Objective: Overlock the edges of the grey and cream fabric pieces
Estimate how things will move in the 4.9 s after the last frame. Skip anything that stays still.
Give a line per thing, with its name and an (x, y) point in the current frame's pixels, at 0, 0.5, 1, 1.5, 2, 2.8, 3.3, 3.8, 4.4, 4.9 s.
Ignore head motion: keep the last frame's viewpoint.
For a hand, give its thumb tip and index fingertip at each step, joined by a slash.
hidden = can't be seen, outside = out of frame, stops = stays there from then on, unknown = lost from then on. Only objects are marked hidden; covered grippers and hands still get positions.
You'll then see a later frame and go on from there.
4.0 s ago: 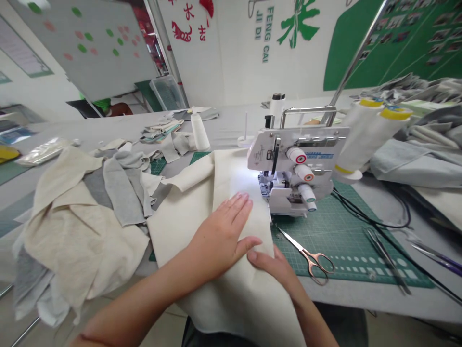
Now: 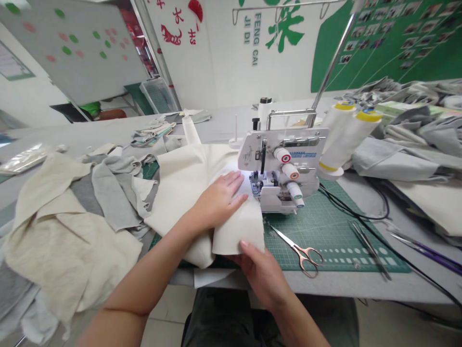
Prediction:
large cream fabric piece: (199, 193) (203, 191) (202, 192) (199, 188) (196, 186) (192, 181) (186, 178) (184, 180) (185, 178) (181, 177)
rose-gold scissors: (298, 250) (298, 250) (298, 250) (296, 247) (301, 249) (302, 250) (299, 248) (299, 249) (266, 254) (238, 200)
left hand: (247, 195)/(245, 177) (261, 263)/(258, 226) (261, 259)/(255, 217) (257, 244)/(252, 208) (253, 232)/(251, 201) (244, 201)/(251, 190) (243, 188)/(247, 184) (240, 180)/(245, 177) (244, 174)/(249, 174) (242, 174)/(240, 180)
right hand: (242, 239)/(234, 225) (241, 233)/(235, 223) (240, 224)/(233, 226) (300, 258)/(296, 245) (311, 264)/(308, 249) (323, 279)/(314, 258) (309, 268)/(303, 256) (314, 261)/(307, 256) (262, 268)/(265, 272) (233, 193)/(242, 214)

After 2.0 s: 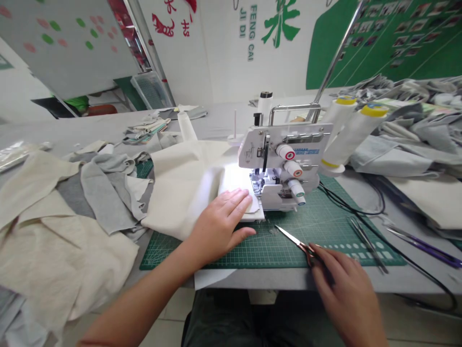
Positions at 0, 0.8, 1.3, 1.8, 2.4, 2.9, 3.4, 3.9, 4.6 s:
large cream fabric piece: (195, 185) (191, 180) (186, 177) (185, 179) (185, 177) (182, 177) (178, 175) (180, 175) (176, 180)
rose-gold scissors: (303, 247) (303, 248) (300, 246) (300, 247) (271, 255) (244, 201) (239, 194) (332, 246) (346, 236)
left hand: (255, 232)/(252, 199) (245, 200)/(252, 188) (243, 187)/(247, 182) (240, 178)/(245, 174) (245, 171)/(249, 172) (242, 172)/(240, 178) (237, 176)/(233, 181) (237, 184)/(235, 184) (185, 241)/(181, 236)
right hand: (313, 261)/(309, 246) (324, 276)/(314, 255) (311, 266)/(304, 253) (315, 258)/(307, 253) (267, 269)/(269, 273) (235, 193)/(245, 213) (232, 191)/(235, 207) (325, 257)/(325, 246) (205, 239)/(173, 203)

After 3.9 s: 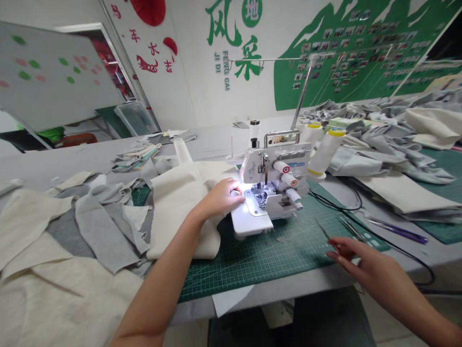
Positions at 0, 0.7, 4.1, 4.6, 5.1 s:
large cream fabric piece: (186, 198) (191, 201) (69, 212) stops
rose-gold scissors: (332, 243) (348, 229) stops
smaller greyish-cream fabric piece: (401, 193) (401, 193) (443, 189) (441, 224) (435, 309)
left hand: (243, 199)/(241, 199) (222, 255)/(218, 250) (183, 262)/(186, 252) (217, 267)/(225, 254) outside/(375, 334)
right hand: (330, 254)/(326, 245) (231, 252)/(205, 222) outside unknown

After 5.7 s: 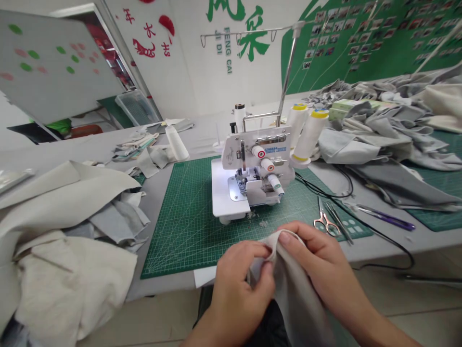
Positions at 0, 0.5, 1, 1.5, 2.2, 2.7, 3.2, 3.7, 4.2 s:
smaller greyish-cream fabric piece: (296, 289) (281, 270) (250, 286) (249, 278) (188, 244) stops
left hand: (267, 265)/(272, 261) (242, 247)/(247, 249) (251, 264)/(248, 282) (179, 258)/(184, 269) (242, 222)/(244, 201) (242, 222)/(246, 196) stops
right hand: (279, 235)/(276, 247) (281, 234)/(281, 253) (250, 263)/(244, 250) (297, 222)/(289, 236) (246, 200)/(247, 197) (248, 206)/(243, 195) (247, 211)/(245, 195) (246, 213)/(245, 195) (249, 211)/(247, 202)

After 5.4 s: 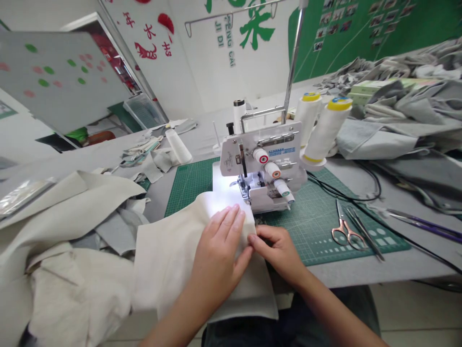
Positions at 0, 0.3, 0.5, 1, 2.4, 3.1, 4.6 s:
smaller greyish-cream fabric piece: (195, 255) (190, 254) (189, 256) (190, 257) (189, 249) (188, 240) (188, 241)
left hand: (245, 243)/(247, 214) (246, 241)/(245, 209) (249, 256)/(246, 225) (254, 256)/(245, 222) (253, 229)/(241, 198) (243, 213)/(240, 190) (257, 245)/(247, 210)
right hand: (248, 236)/(254, 251) (247, 236)/(250, 250) (244, 238)/(253, 254) (240, 243)/(254, 257) (238, 247)/(244, 259) (236, 251)/(244, 262) (237, 255)/(244, 274)

